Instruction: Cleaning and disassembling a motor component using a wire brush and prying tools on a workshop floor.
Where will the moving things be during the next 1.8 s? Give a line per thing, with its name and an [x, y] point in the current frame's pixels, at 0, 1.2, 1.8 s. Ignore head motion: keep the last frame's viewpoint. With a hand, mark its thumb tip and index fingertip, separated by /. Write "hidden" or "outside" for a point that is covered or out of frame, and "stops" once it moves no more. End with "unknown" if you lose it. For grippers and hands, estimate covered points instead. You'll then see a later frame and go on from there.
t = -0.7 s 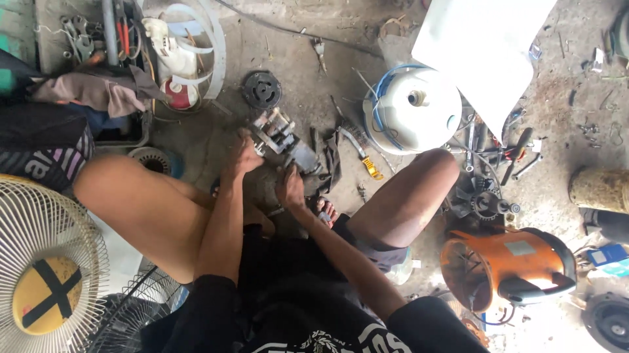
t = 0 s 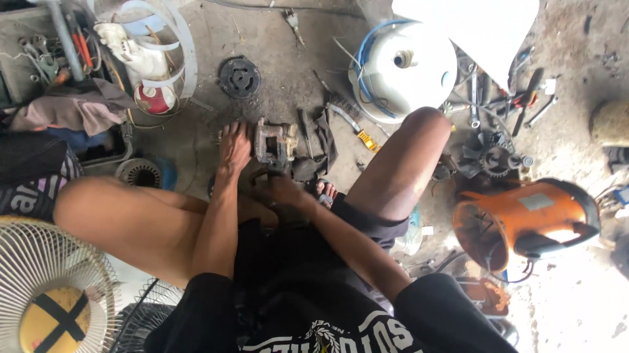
gray metal motor component: [275, 142] [258, 135] [256, 131]
dark round metal housing: [267, 184] [240, 138] [243, 131]
left hand: [246, 151]/[246, 128] [240, 146]/[235, 140] [216, 138]/[203, 123]
right hand: [245, 188]/[257, 173] [259, 158]/[268, 115] [252, 150]/[267, 115]

